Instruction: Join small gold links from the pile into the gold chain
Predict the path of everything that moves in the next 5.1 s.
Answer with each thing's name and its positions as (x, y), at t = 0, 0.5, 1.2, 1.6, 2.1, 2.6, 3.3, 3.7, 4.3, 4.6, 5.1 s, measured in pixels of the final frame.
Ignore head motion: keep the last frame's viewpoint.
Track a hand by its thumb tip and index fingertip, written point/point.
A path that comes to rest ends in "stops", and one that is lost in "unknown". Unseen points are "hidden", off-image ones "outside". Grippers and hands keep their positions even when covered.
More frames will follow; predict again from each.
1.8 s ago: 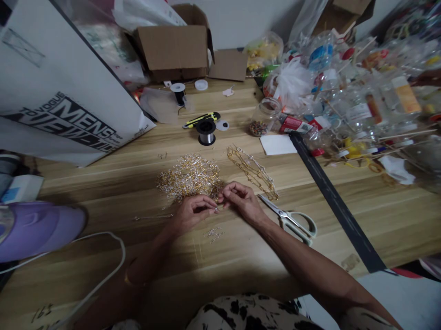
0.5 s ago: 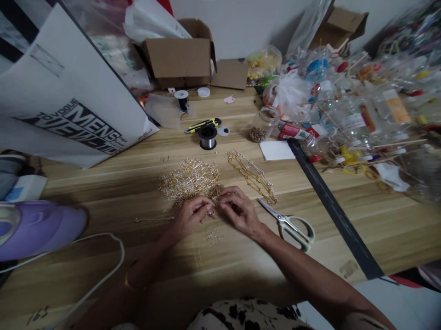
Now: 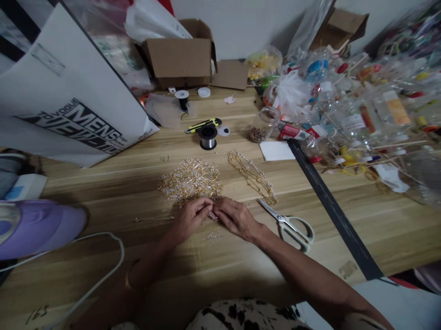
right hand: (218, 214)/(213, 216) (222, 206)/(218, 208) (219, 205)/(218, 208) (221, 208)/(217, 209) (218, 218)/(210, 216) (218, 210)/(213, 211) (217, 208)/(215, 211) (218, 208)/(216, 212) (219, 210)/(218, 215) (219, 210)/(218, 216) (216, 213)/(215, 210)

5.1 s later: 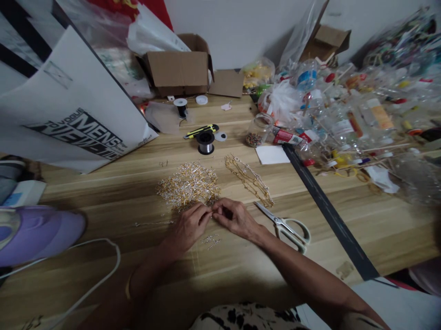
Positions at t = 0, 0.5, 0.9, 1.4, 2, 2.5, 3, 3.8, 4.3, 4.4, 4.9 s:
right hand: (214, 216)/(213, 213) (218, 211)/(216, 212) (222, 210)/(214, 205) (216, 213)/(211, 214) stops

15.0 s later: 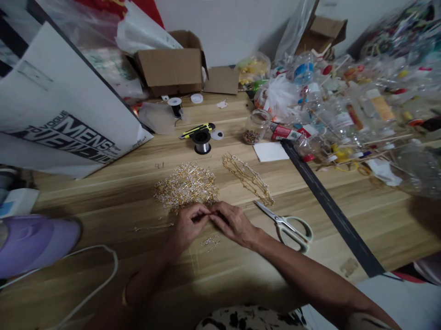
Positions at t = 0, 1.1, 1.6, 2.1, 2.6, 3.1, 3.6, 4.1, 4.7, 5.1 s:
right hand: (212, 218)/(209, 216) (217, 210)/(215, 213) (218, 208)/(216, 212) (217, 211)/(215, 214) (217, 211)/(214, 215) (217, 213)/(214, 216) (214, 216)/(211, 210) (215, 216)/(212, 210) (215, 214)/(210, 211) (211, 219)/(212, 217)

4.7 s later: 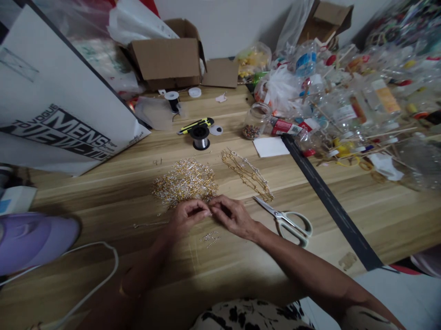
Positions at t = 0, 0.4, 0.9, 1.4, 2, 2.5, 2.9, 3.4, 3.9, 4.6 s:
left hand: (210, 212)/(208, 215) (212, 215)/(209, 217) (213, 215)/(211, 218) (211, 212)/(214, 212) (213, 219)/(215, 211) (221, 217)/(217, 204) (220, 212)/(215, 205) (216, 214)/(214, 212) (215, 215)/(214, 215) (215, 217)/(216, 215)

